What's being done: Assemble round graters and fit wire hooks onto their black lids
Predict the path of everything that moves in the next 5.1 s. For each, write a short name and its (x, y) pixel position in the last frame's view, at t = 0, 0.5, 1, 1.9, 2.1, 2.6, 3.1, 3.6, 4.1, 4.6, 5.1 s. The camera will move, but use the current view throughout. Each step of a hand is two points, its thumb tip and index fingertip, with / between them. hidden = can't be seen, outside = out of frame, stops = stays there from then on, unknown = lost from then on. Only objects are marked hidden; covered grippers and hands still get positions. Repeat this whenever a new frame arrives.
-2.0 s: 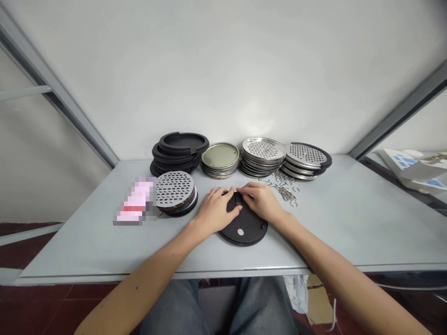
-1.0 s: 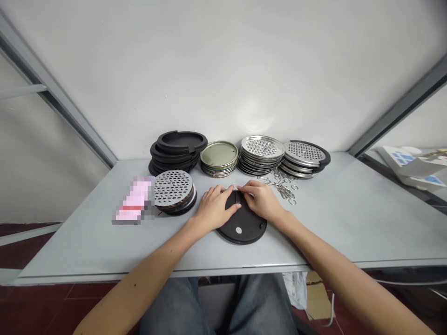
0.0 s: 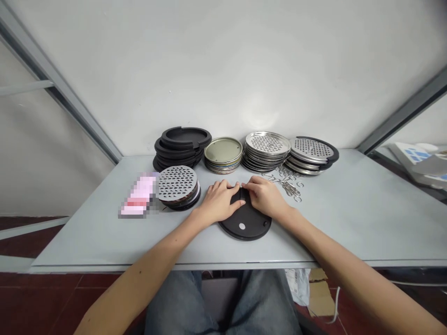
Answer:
left hand: (243, 202)/(241, 184) (244, 202)/(243, 184) (244, 202)/(244, 184) (245, 201)/(240, 179) (244, 197)/(236, 179) (247, 195)/(242, 185) (245, 193)/(239, 178) stops
right hand: (251, 189)/(241, 188) (253, 189)/(248, 190) (255, 190)/(250, 191) (253, 183)/(246, 179) (250, 182)/(241, 180) (249, 182)/(241, 180) (249, 184)/(239, 182) stops

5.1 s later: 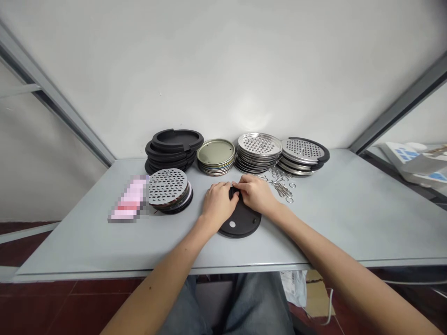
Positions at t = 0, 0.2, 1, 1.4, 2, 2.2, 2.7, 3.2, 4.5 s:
round grater with black lid: (237, 211) (238, 212) (238, 212) (239, 212) (239, 211) (236, 208) (229, 213) (226, 214) (230, 190)
small wire hook: hidden hidden hidden hidden (237, 182) (238, 182) (241, 181) (243, 188) (245, 165)
left hand: (236, 192)/(234, 186) (236, 193)/(234, 187) (236, 195)/(234, 190) (238, 195)/(235, 189) (237, 193)/(236, 188) (237, 191)/(237, 185) (237, 197)/(240, 188) (237, 200)/(241, 189) (219, 168)/(221, 170)

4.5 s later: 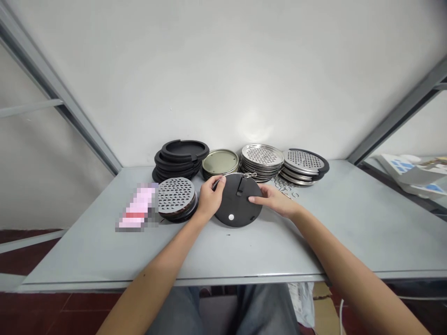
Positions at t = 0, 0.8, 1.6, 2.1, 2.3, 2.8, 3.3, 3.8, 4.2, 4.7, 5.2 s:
round grater with black lid: (237, 199) (319, 149) (310, 157) stops
left hand: (225, 177)/(227, 179) (235, 190)/(240, 197) (239, 196)/(242, 204) (240, 200)/(241, 209) (240, 200)/(241, 208) (237, 199)/(239, 205) (232, 203)/(230, 193) (232, 207)/(230, 192) (230, 208)/(229, 194) stops
right hand: (251, 198)/(242, 191) (327, 167)/(323, 158) (321, 168)/(308, 160) (307, 169)/(306, 160) (309, 165)/(309, 158) (307, 168)/(306, 160) (244, 193)/(235, 191) (244, 198)/(237, 197) stops

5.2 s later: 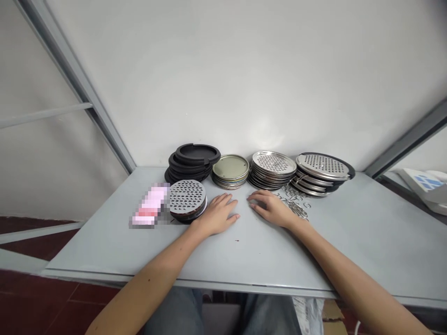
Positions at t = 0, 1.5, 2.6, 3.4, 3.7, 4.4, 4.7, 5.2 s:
left hand: (238, 216)/(238, 203) (236, 221)/(237, 212) (235, 221)/(236, 211) (235, 220)/(237, 210) (236, 220)/(237, 209) stops

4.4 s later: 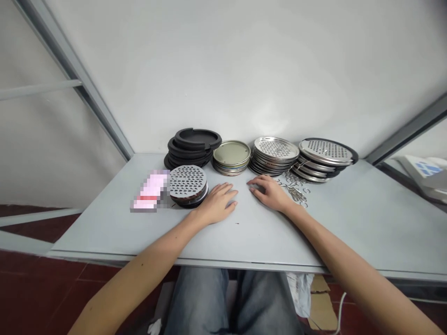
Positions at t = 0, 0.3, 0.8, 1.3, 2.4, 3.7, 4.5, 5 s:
olive-gold round metal tray: (232, 152) (232, 152) (232, 152) (232, 152) (231, 150) (233, 151) (262, 175) (253, 191)
left hand: (236, 203)/(238, 193) (236, 202)/(238, 192) (241, 195)/(240, 191) (239, 197)/(241, 190) (238, 198)/(240, 191) (240, 199)/(242, 183) (232, 178)/(231, 163) (252, 203)/(249, 180)
right hand: (252, 189)/(247, 185) (253, 188)/(248, 185) (256, 186)/(250, 184) (255, 188)/(249, 185) (239, 163)/(235, 159) (241, 161)/(236, 160) (288, 175)/(289, 168) (274, 187)/(269, 181)

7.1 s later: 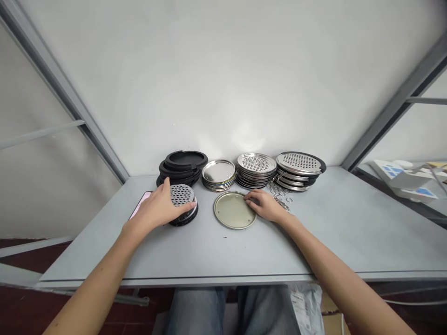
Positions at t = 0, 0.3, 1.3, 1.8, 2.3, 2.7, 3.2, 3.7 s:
perforated silver grater disc: (177, 196) (177, 197) (236, 205) (238, 192) (238, 204) (239, 202) (238, 207) (237, 209)
left hand: (191, 202)/(172, 177) (193, 203)/(174, 178) (243, 227)/(237, 186) (237, 228)/(224, 182) (234, 228)/(226, 192) stops
right hand: (248, 201)/(244, 201) (248, 201)/(244, 201) (249, 195)/(246, 202) (252, 187)/(249, 189) (250, 193)/(249, 197) (249, 190)/(246, 190) (248, 194)/(245, 193) (246, 198)/(242, 195)

